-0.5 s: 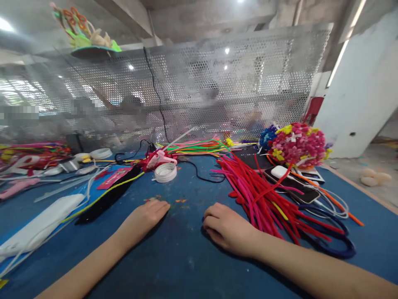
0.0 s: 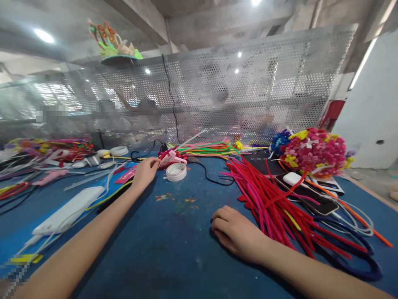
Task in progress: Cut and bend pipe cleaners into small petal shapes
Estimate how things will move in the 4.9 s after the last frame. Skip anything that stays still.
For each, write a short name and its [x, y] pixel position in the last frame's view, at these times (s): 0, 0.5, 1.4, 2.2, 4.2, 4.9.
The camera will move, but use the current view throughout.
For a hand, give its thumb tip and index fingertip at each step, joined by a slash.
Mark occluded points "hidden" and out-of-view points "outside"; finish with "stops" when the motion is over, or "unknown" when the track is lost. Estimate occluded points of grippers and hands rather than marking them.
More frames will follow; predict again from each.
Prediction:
left hand: [160, 164]/[163, 163] [163, 179]/[172, 177] [165, 179]/[172, 176] [176, 175]/[179, 173] [160, 241]/[171, 225] [250, 204]/[256, 205]
right hand: [217, 231]/[214, 233] [217, 231]/[213, 235] [217, 231]/[213, 236] [217, 227]/[213, 227] outside [277, 216]/[274, 218]

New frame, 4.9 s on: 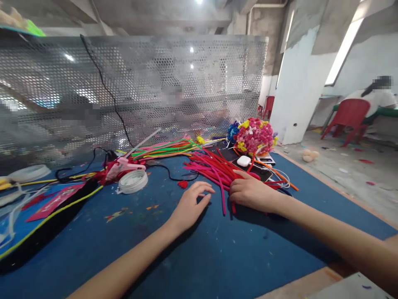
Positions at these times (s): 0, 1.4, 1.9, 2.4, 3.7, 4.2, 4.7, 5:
red pipe cleaner: [239, 184] [241, 180] [241, 189] [204, 197] [204, 198] [212, 218] [210, 207] [205, 202]
left hand: [210, 196]/[216, 195] [200, 196]/[205, 191] [202, 197]/[203, 195] [200, 195]/[193, 196] [202, 200]/[199, 190] [207, 207]/[205, 206] [203, 203]/[202, 208] [203, 199]/[202, 202]
right hand: [233, 199]/[232, 202] [209, 195]/[212, 202] [207, 196]/[213, 203] [208, 198]/[206, 199] [210, 196]/[211, 200] [205, 206]/[205, 206] [206, 195]/[207, 201] [206, 203]/[207, 202]

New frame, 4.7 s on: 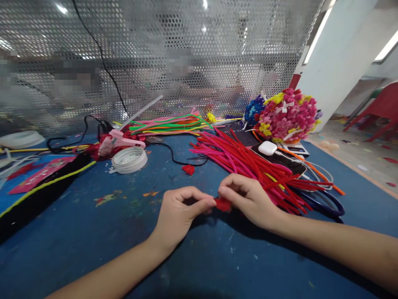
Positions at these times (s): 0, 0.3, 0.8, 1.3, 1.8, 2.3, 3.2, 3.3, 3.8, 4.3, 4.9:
red pipe cleaner: [223, 204] [216, 196] [262, 187] [221, 213] [249, 191] [252, 189] [256, 208] stops
white earbud case: [267, 148] [267, 148] [267, 148] [267, 148] [267, 148] [268, 146] [265, 146] [266, 146] [271, 150] [267, 147] [266, 138]
white charging cable: [319, 174] [319, 174] [319, 174] [319, 174] [298, 150] [307, 154] [325, 161] [325, 160] [321, 160] [321, 160] [312, 159]
left hand: [215, 200]/[212, 206] [215, 194]/[212, 197] [215, 194]/[206, 185] [204, 218]/[208, 226] [209, 194]/[214, 189] [209, 194]/[215, 193] [273, 115]/[278, 136] [273, 115]/[278, 136] [280, 119]/[283, 142] [272, 116]/[283, 141] [268, 119]/[269, 128]
right hand: [220, 189]/[220, 197] [218, 200]/[220, 198] [224, 202]/[215, 199] [215, 206]/[224, 224] [277, 143]/[276, 143] [278, 112]/[264, 139] [276, 152]/[273, 154] [276, 151]/[273, 154] [273, 155]/[271, 158] [274, 153]/[272, 156] [289, 125]/[271, 142]

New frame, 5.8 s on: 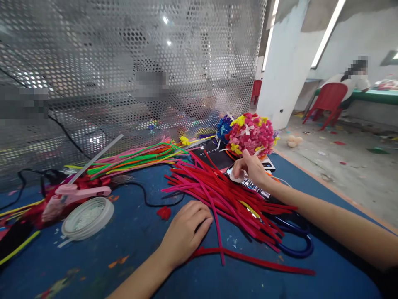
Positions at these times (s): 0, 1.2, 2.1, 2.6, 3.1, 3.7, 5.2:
red pipe cleaner: [246, 258] [246, 258] [246, 258] [246, 258] [246, 258] [246, 258] [211, 199]
white earbud case: [236, 175] [241, 175] [240, 169] [239, 174] [239, 174] [247, 163] [245, 164]
black smartphone: [255, 188] [253, 190] [245, 187] stops
white charging cable: [281, 181] [281, 181] [280, 198] [282, 200] [284, 199] [285, 200] [282, 198]
left hand: [211, 220]/[214, 223] [237, 184]/[234, 172] [247, 180]/[240, 159] [244, 187]/[239, 164] [246, 186]/[241, 165] [225, 160]/[226, 156] [199, 202]/[200, 203]
right hand: [243, 150]/[236, 177] [250, 179]/[250, 179] [251, 174]/[250, 170] [252, 180]/[249, 181] [252, 180]/[250, 180] [256, 165]/[260, 163] [208, 204]/[204, 197]

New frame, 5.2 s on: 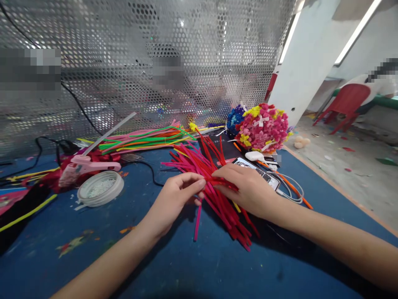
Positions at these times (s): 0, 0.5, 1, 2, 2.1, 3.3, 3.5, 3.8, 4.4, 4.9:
red pipe cleaner: [219, 182] [210, 197] [208, 207] [261, 237] [260, 246] [209, 221] [207, 217] [207, 216] [211, 220] [211, 223]
left hand: [208, 183]/[208, 185] [212, 193]/[203, 205] [210, 204]/[200, 206] [213, 208]/[209, 217] [210, 210]/[207, 223] [214, 197]/[206, 201] [212, 198]/[203, 204] [213, 199]/[203, 204] [213, 203]/[207, 207] [213, 200]/[208, 204]
right hand: [217, 186]/[212, 179] [216, 197]/[214, 199] [217, 212]/[214, 208] [218, 203]/[225, 212] [217, 205]/[225, 211] [206, 189]/[210, 199] [205, 192]/[207, 203] [203, 194]/[207, 203] [207, 196]/[211, 201] [209, 199]/[210, 202]

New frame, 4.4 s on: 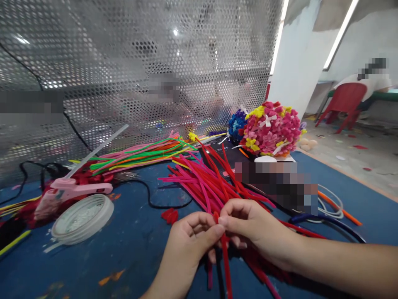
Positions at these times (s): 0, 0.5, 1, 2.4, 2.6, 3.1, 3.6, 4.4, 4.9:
red pipe cleaner: [225, 253] [226, 260] [228, 264] [226, 272] [228, 273] [212, 276] [209, 280] [175, 282] [185, 280]
left hand: [225, 228]/[218, 234] [225, 223]/[218, 230] [225, 225]/[217, 233] [219, 221]/[215, 230] [220, 222]/[215, 229] [218, 219]/[218, 225] [220, 219]/[218, 219] [213, 217]/[222, 227] [214, 213]/[210, 219]
right hand: [217, 220]/[223, 226] [220, 223]/[221, 227] [232, 206]/[236, 177] [214, 218]/[217, 225] [212, 217]/[217, 223] [213, 214]/[221, 223] [213, 217]/[218, 222] [215, 221]/[219, 224] [212, 215]/[215, 207]

